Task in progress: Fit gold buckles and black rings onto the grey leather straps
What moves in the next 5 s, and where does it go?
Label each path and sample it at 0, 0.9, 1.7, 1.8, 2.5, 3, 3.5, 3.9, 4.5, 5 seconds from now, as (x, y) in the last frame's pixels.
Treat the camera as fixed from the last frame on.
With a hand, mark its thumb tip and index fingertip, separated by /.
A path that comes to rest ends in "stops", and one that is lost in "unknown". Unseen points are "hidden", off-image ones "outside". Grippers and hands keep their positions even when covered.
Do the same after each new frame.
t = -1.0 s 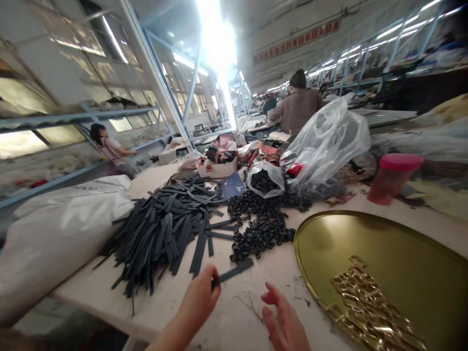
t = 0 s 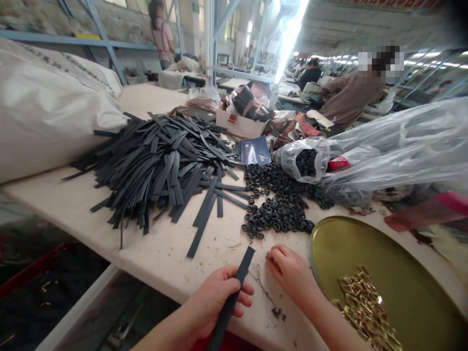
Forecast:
grey leather strap: (232, 297) outside (300, 342) (297, 347) (296, 317) (314, 342) (293, 330) (288, 337) (294, 343) outside
gold buckle: hidden hidden hidden hidden (353, 287) outside (316, 345) (304, 326) (294, 338) outside
small black ring: (268, 256) (306, 321) (303, 339) hidden hidden hidden hidden hidden hidden hidden
left hand: (245, 289)/(250, 280) outside outside outside (301, 330)/(297, 338) outside (314, 343)/(304, 350) (294, 339)/outside outside outside
right hand: (272, 257)/(268, 259) (314, 326)/(307, 320) (306, 345)/(302, 340) (307, 338)/(305, 336) (356, 285)/(356, 284) outside outside/(319, 350) (311, 329)/(304, 321) (304, 343)/(295, 346) outside

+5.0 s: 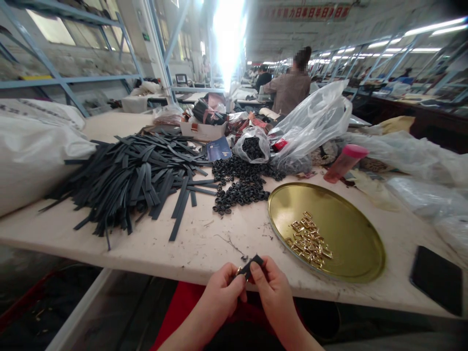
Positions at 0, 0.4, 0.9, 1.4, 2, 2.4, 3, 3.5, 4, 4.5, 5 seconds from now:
grey leather strap: (246, 272) (241, 286) (231, 235) (232, 233) (229, 237) (228, 241) (238, 252) (233, 257) (234, 281) (232, 289) (240, 274)
gold buckle: (242, 272) (242, 283) hidden hidden hidden hidden hidden (235, 252) (245, 278) (250, 277) (253, 261)
small black ring: hidden hidden hidden (244, 200) (241, 227) (241, 232) (244, 248) (242, 251) hidden hidden hidden
left hand: (246, 274)/(243, 282) (249, 286)/(240, 293) (233, 233)/(233, 240) (231, 230)/(231, 239) (229, 237)/(230, 245) (229, 240)/(230, 248) (238, 251)/(237, 261) (240, 257)/(243, 254) (242, 280)/(236, 275) (245, 284)/(241, 284) (244, 273)/(242, 274)
right hand: (250, 266)/(250, 275) (243, 280)/(252, 280) (248, 202)/(246, 206) (247, 204)/(244, 203) (243, 223)/(241, 226) (239, 235)/(240, 238) (245, 243)/(245, 245) (243, 247)/(242, 249) (249, 275)/(242, 276) (247, 283)/(247, 287) (244, 264)/(246, 262)

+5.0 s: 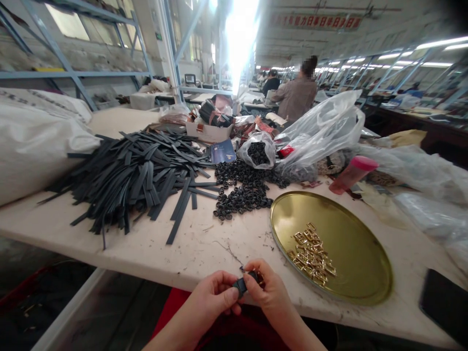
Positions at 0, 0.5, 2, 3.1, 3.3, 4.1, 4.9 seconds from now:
grey leather strap: (238, 288) (242, 305) (220, 262) stops
grey leather strap: (179, 199) (179, 199) (179, 195) (221, 250) (222, 252) (248, 272) (224, 272)
gold buckle: (254, 275) hidden hidden (251, 252) stops
handful of black rings: hidden hidden hidden (250, 208) (247, 219) stops
left hand: (244, 289)/(241, 288) (239, 309)/(246, 293) (186, 191)/(186, 195) (224, 245)/(224, 242) (224, 246)/(225, 242) (230, 282)/(236, 278) (231, 256)/(236, 263)
right hand: (244, 277)/(246, 274) (250, 300)/(247, 306) (241, 242)/(240, 248) (248, 211)/(252, 202) (246, 222)/(249, 210) (253, 244)/(257, 253) (247, 237)/(253, 241)

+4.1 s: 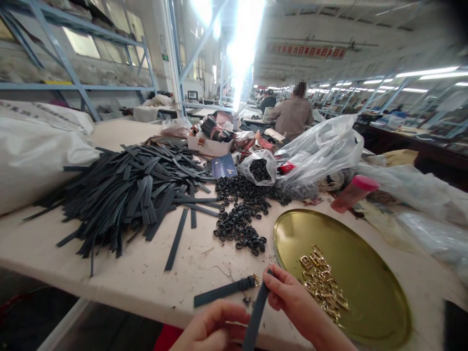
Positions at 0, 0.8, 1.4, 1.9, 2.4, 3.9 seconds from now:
grey leather strap: (257, 312) (226, 305) (260, 334) (265, 317) (267, 296) hidden
gold buckle: hidden hidden hidden hidden (300, 273) (265, 300)
small black ring: hidden (253, 259) (264, 311) hidden hidden hidden
left hand: (239, 329)/(245, 322) (236, 289)/(241, 296) (253, 331)/outside (259, 316)/(261, 330) (267, 298)/(266, 311) unknown
right hand: (261, 275)/(265, 285) (252, 263)/(259, 268) (262, 315)/(263, 306) (300, 292)/(294, 287) (301, 278)/(299, 279) (265, 307)/(261, 297)

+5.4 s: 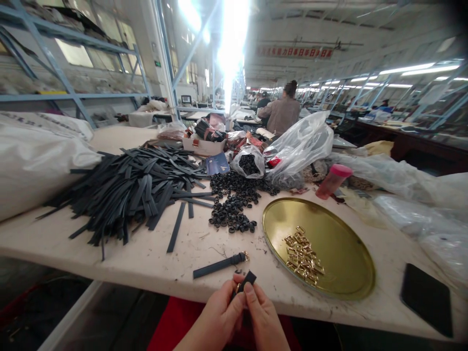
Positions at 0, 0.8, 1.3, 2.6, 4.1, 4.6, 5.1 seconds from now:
grey leather strap: (244, 287) (240, 299) (233, 266) (239, 282) (235, 285) (239, 306) (240, 317)
gold buckle: (238, 288) (238, 297) hidden hidden (255, 274) (257, 299) (256, 312)
left hand: (248, 290)/(248, 294) (243, 299)/(237, 311) (235, 263)/(235, 269) (246, 279)/(245, 290) (242, 284)/(240, 283) (242, 311)/(244, 304) (237, 323)/(243, 331)
right hand: (246, 284)/(236, 280) (240, 291)/(245, 296) (249, 231)/(249, 236) (247, 274)/(249, 276) (244, 266)/(247, 275) (246, 302)/(244, 306) (246, 304)/(239, 304)

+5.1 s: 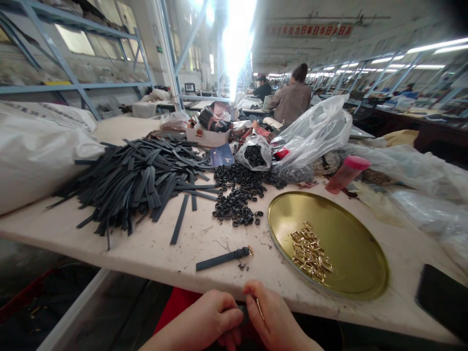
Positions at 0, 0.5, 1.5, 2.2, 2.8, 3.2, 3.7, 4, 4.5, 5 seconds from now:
grey leather strap: (242, 311) (228, 256) (220, 262) stops
grey leather strap: (179, 219) (179, 219) (236, 279) (225, 275) (223, 263) (227, 271) (237, 277) (245, 273) (250, 268) (254, 262)
gold buckle: (259, 307) (255, 285) (249, 250) stops
small black ring: hidden hidden hidden hidden (244, 219) (248, 240) (247, 264) (245, 272) hidden hidden
left hand: (239, 319)/(245, 327) (229, 258)/(229, 267) (238, 275)/(241, 273) (232, 267)/(236, 261) (227, 254)/(231, 249) (234, 259)/(239, 253) (236, 280)/(238, 292) (247, 282)/(252, 291) unknown
right hand: (248, 300)/(242, 299) (235, 244)/(230, 244) (249, 234)/(245, 236) (259, 230)/(254, 232) (247, 223)/(244, 224) (249, 233)/(243, 234) (248, 259)/(244, 257) (248, 271)/(248, 269) (282, 240)/(278, 240) (288, 230)/(288, 235)

